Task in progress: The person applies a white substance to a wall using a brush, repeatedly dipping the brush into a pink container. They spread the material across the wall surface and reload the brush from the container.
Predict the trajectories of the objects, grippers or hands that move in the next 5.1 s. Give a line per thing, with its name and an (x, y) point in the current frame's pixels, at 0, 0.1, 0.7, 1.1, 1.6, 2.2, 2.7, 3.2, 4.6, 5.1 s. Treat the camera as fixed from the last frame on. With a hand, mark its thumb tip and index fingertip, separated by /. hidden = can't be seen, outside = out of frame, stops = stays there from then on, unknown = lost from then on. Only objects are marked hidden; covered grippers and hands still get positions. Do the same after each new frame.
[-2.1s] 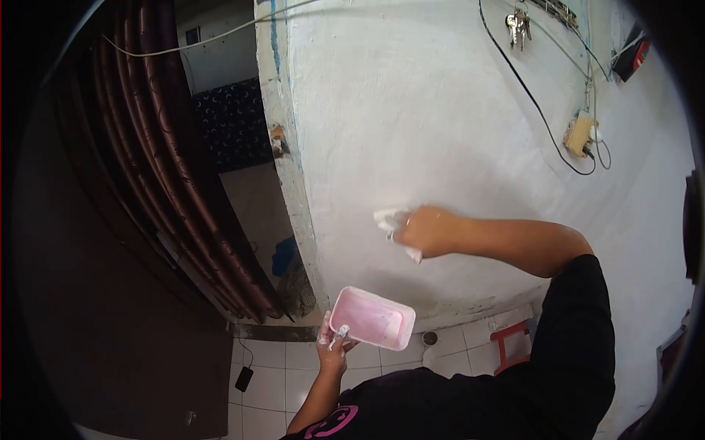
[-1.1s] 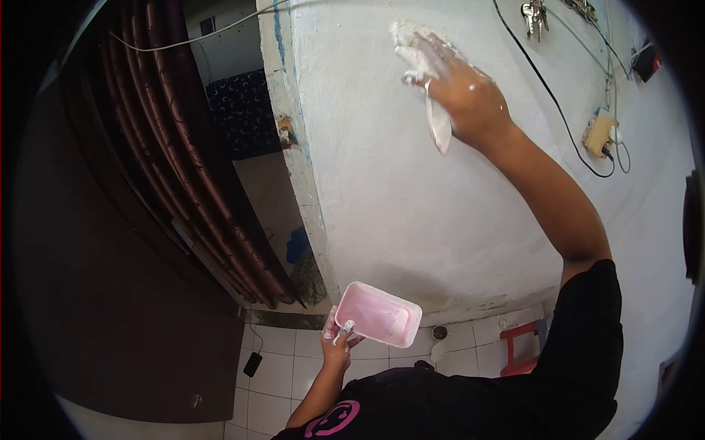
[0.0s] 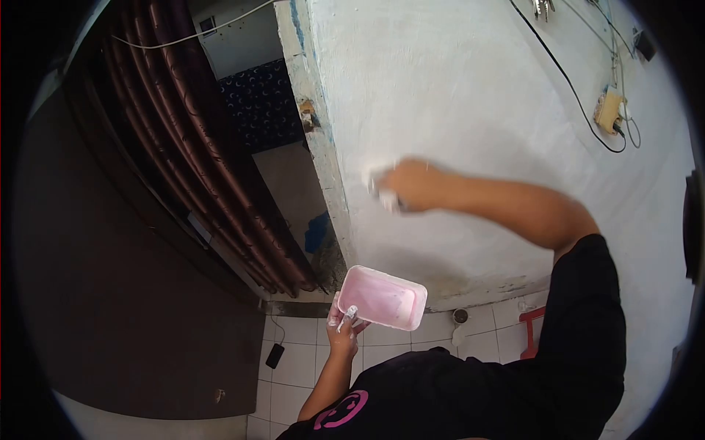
pink plastic container: (382, 298) (380, 298) (379, 298) (380, 299) (375, 289) (375, 280) (389, 287) (384, 287) (407, 282) (392, 295)
white-coated paintbrush: (383, 189) (377, 115) (369, 163) (371, 202) (398, 54) (404, 279) (384, 286) (391, 281) (473, 285) (467, 273)
left hand: (354, 309)/(342, 294) (352, 309)/(340, 294) (353, 310)/(340, 295) (353, 311)/(339, 298) (348, 304)/(335, 292) (359, 304)/(355, 290) (370, 312)/(364, 294) (371, 313)/(360, 296) (381, 297)/(377, 283) (365, 302)/(366, 294)
right hand: (393, 199)/(381, 197) (386, 129)/(375, 124) (380, 173)/(365, 167) (372, 220)/(366, 212) (406, 64)/(388, 53) (402, 279)/(405, 269) (377, 292)/(380, 289) (384, 287)/(388, 284) (494, 289)/(486, 281) (473, 273)/(473, 271)

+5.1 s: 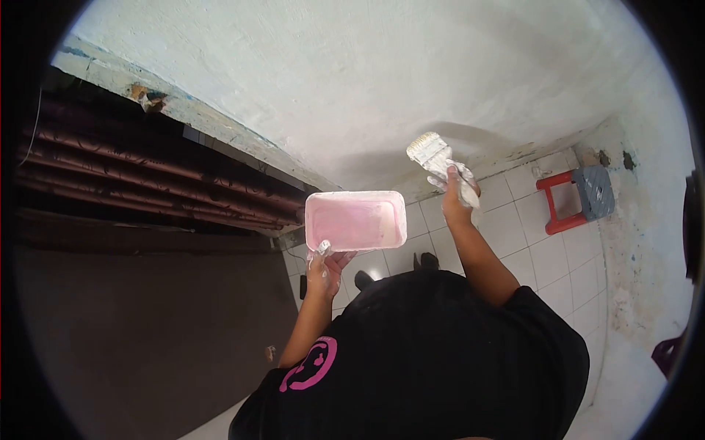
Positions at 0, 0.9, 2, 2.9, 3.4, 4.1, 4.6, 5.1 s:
pink plastic container: (356, 221) (332, 237) (364, 221) (337, 212) (339, 212) (336, 217) (335, 207) (333, 207)
white-coated paintbrush: (443, 168) (429, 158) (353, 234) (391, 217) (422, 207) (380, 222) (405, 207) (406, 153)
left hand: (324, 242)/(329, 227) (304, 252)/(306, 239) (333, 246)/(331, 215) (317, 240)/(308, 213) (317, 241)/(307, 214) (315, 245)/(305, 217) (311, 235)/(305, 215) (305, 230)/(302, 211)
right hand: (450, 169)/(451, 164) (434, 163)/(438, 154) (352, 242)/(349, 232) (392, 224)/(393, 216) (447, 214)/(433, 200) (380, 225)/(380, 222) (410, 211)/(408, 202) (426, 161)/(418, 138)

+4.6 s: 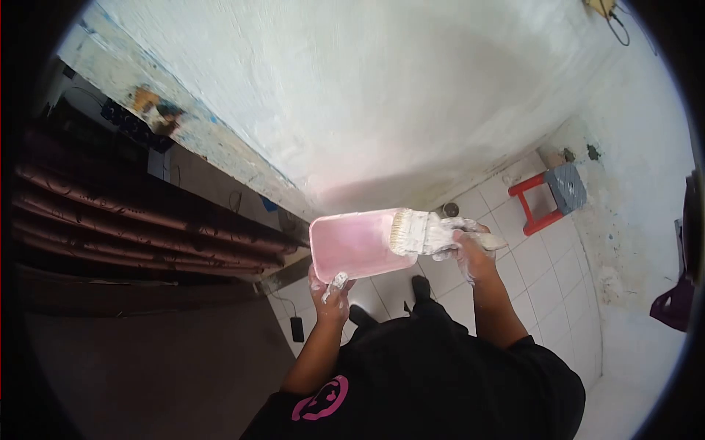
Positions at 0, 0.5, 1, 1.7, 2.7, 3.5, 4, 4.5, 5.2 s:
pink plastic container: (362, 244) (361, 244) (335, 244) (319, 248) (329, 268) (331, 267) (395, 252) (427, 224) (498, 169)
white-coated paintbrush: (441, 234) (451, 183) (347, 153) (340, 138) (359, 191) (354, 152) (479, 127) (529, 73) (553, 92)
left hand: (343, 277)/(328, 256) (335, 273)/(325, 253) (313, 277)/(304, 263) (302, 282)/(292, 268) (313, 300)/(302, 288) (314, 300)/(303, 286) (378, 283)/(366, 270) (403, 247)/(396, 232) (486, 174)/(475, 171)
right hand: (448, 237)/(442, 228) (474, 189)/(458, 167) (356, 175)/(351, 147) (365, 152)/(345, 131) (358, 202)/(356, 189) (367, 159)/(357, 151) (477, 129)/(477, 114) (536, 84)/(526, 56) (549, 92)/(551, 90)

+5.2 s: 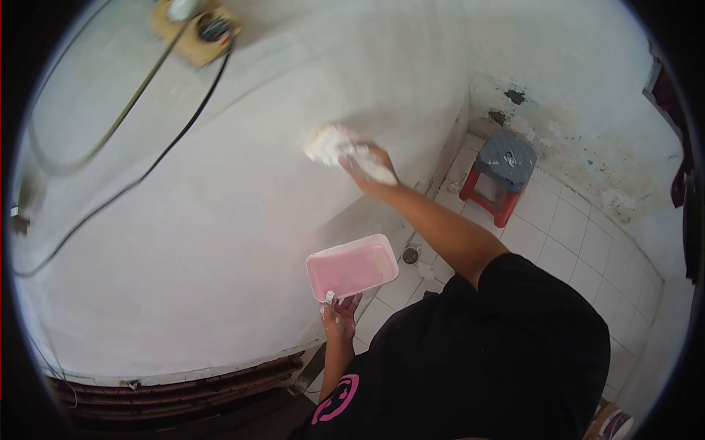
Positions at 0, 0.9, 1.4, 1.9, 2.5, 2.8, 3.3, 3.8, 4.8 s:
pink plastic container: (352, 268) (389, 199) (395, 188) (426, 168) (459, 162) (467, 160) (448, 166) (462, 155) (425, 174)
white-coated paintbrush: (348, 153) (417, 133) (415, 135) (489, 130) (478, 162) (471, 153) (474, 157) (468, 153) (483, 151)
left hand: (329, 294)/(332, 283) (370, 215)/(365, 212) (379, 203)/(371, 201) (411, 179)/(400, 177) (443, 175)/(430, 170) (448, 177)/(434, 167) (435, 186)/(416, 177) (448, 179)/(428, 170) (401, 203)/(386, 191)
right hand: (342, 159)/(343, 153) (413, 132)/(412, 125) (412, 134)/(407, 124) (490, 130)/(476, 127) (476, 164)/(475, 158) (466, 158)/(460, 153) (473, 160)/(470, 157) (463, 162)/(456, 153) (503, 130)/(487, 145)

